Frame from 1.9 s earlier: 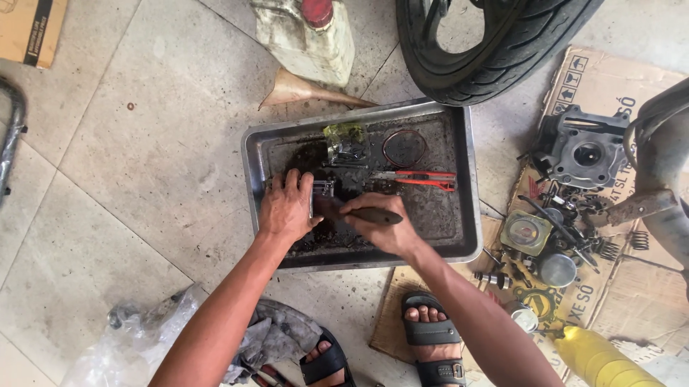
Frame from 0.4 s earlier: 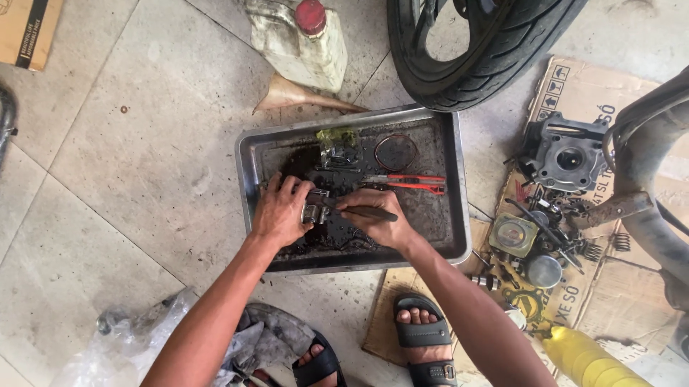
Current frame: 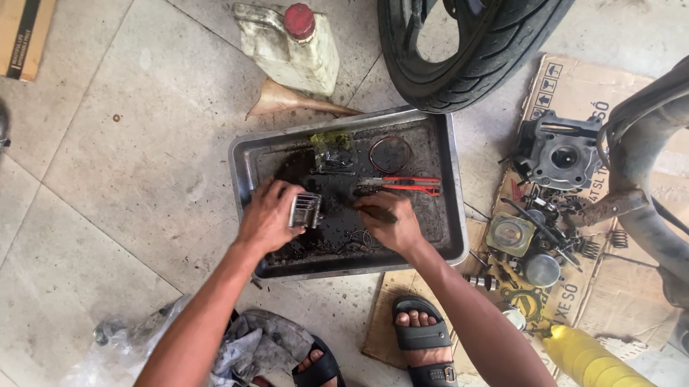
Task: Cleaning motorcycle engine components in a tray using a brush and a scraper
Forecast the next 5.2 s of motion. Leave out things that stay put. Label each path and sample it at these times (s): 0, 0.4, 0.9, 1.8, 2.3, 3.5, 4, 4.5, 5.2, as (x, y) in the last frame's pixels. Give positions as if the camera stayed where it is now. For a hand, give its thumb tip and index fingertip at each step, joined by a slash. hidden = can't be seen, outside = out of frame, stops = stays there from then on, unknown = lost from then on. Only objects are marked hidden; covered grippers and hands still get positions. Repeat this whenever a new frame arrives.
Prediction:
finned metal engine part: (301, 211) (295, 207) (296, 209) (286, 209) (289, 211) (285, 206) stops
black-handled paintbrush: (368, 209) (327, 215) (320, 217) (331, 211) (313, 219) (334, 225) (295, 229) (295, 221) (346, 209)
left hand: (298, 227)/(299, 189) (292, 226)/(292, 188) (292, 229)/(293, 190) (285, 230)/(286, 189) (290, 231)/(288, 190) (283, 229)/(278, 186) (283, 230)/(279, 186) (283, 227)/(279, 185) (277, 226)/(272, 184)
right hand: (362, 216)/(357, 208) (322, 220)/(315, 214) (316, 225)/(306, 219) (325, 220)/(318, 211) (307, 222)/(306, 214) (336, 239)/(331, 229) (293, 235)/(285, 228) (291, 231)/(284, 225) (344, 215)/(341, 208)

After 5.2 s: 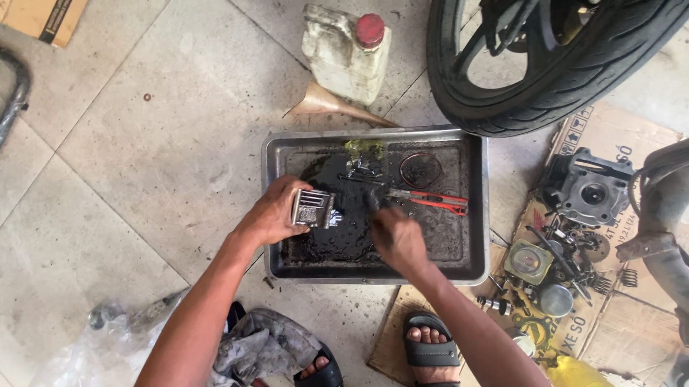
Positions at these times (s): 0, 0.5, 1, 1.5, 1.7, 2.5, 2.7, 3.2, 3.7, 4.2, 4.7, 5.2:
finned metal engine part: (310, 209) (310, 223) (305, 217) (317, 211) (318, 211) (316, 204) stops
black-handled paintbrush: (378, 220) (357, 228) (376, 217) (380, 226) (375, 228) (354, 223) (371, 235) (378, 247) stops
red utility knife: (428, 199) (428, 199) (428, 199) (428, 199) (428, 199) (428, 199) (428, 199) (422, 199) (353, 202) (357, 197) (368, 199) (370, 200)
left hand: (302, 229)/(305, 187) (301, 226)/(314, 193) (302, 230)/(315, 195) (301, 230)/(313, 188) (309, 231)/(319, 183) (305, 223)/(314, 183) (302, 222)/(311, 184) (299, 221)/(307, 178) stops
right hand: (374, 226)/(372, 219) (347, 229)/(345, 223) (367, 223)/(368, 216) (372, 236)/(368, 228) (365, 234)/(363, 226) (355, 220)/(345, 219) (370, 243)/(367, 238) (425, 206)/(425, 191) (371, 210)/(354, 197) (370, 203)/(350, 193) (382, 209)/(362, 195) (385, 205)/(367, 195)

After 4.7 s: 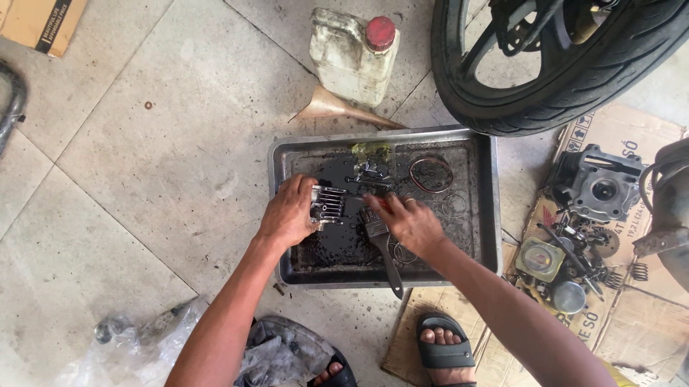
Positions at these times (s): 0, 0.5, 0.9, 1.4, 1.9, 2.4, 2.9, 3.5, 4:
red utility knife: (375, 201) (380, 201) (390, 200) (368, 200) (383, 209) (384, 213) (396, 211) (384, 213) (384, 209)
right hand: (389, 210)/(369, 197) (392, 206)/(374, 196) (400, 209)/(392, 203) (372, 209)/(360, 199) (395, 222)/(374, 210) (385, 224)/(365, 206) (400, 222)/(378, 209) (385, 223)/(365, 206) (384, 220)/(364, 208)

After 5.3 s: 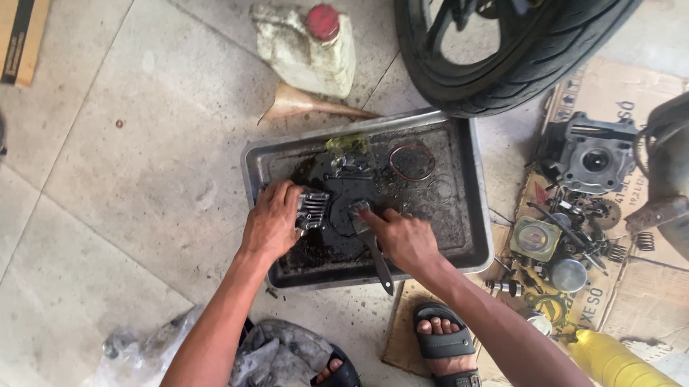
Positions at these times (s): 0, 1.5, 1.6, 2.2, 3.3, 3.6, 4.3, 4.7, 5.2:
red utility knife: (363, 216) (346, 219) (347, 219) (343, 217) (347, 219) (338, 218) (345, 216) (344, 213) (350, 216)
right hand: (380, 232)/(359, 217) (353, 225)/(332, 216) (352, 223)/(332, 214) (355, 220)/(334, 213) (358, 225)/(338, 213) (345, 226)/(332, 213) (355, 222)/(339, 214) (360, 218)/(339, 212) (360, 221)/(345, 216)

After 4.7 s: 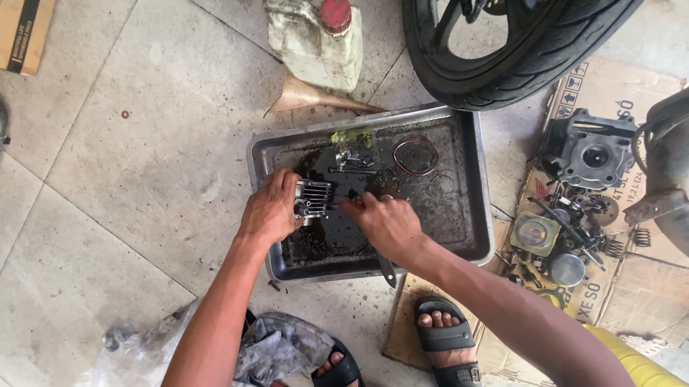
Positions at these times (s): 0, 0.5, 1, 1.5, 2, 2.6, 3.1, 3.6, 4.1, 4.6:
red utility knife: (350, 205) (356, 208) (349, 211) (347, 211) (349, 211) (343, 213) (348, 211) (341, 206) (341, 209) (334, 209)
right hand: (366, 211)/(345, 204) (367, 213)/(351, 208) (356, 217)/(338, 210) (356, 213)/(334, 205) (360, 217)/(337, 207) (351, 221)/(334, 210) (357, 214)/(340, 208) (354, 210)/(350, 211) (352, 213)/(347, 213) (349, 215)/(335, 209)

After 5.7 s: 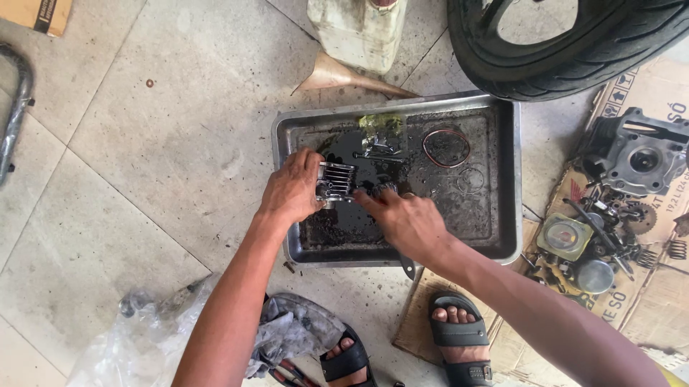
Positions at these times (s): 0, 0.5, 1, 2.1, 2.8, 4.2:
left hand: (317, 202)/(316, 162) (318, 202)/(315, 162) (320, 199)/(316, 161) (318, 199)/(314, 161) (308, 197)/(313, 157) (305, 185)/(317, 157)
right hand: (379, 208)/(360, 195) (371, 215)/(357, 201) (372, 212)/(355, 199) (370, 204)/(355, 197) (367, 214)/(345, 202) (375, 202)/(352, 193)

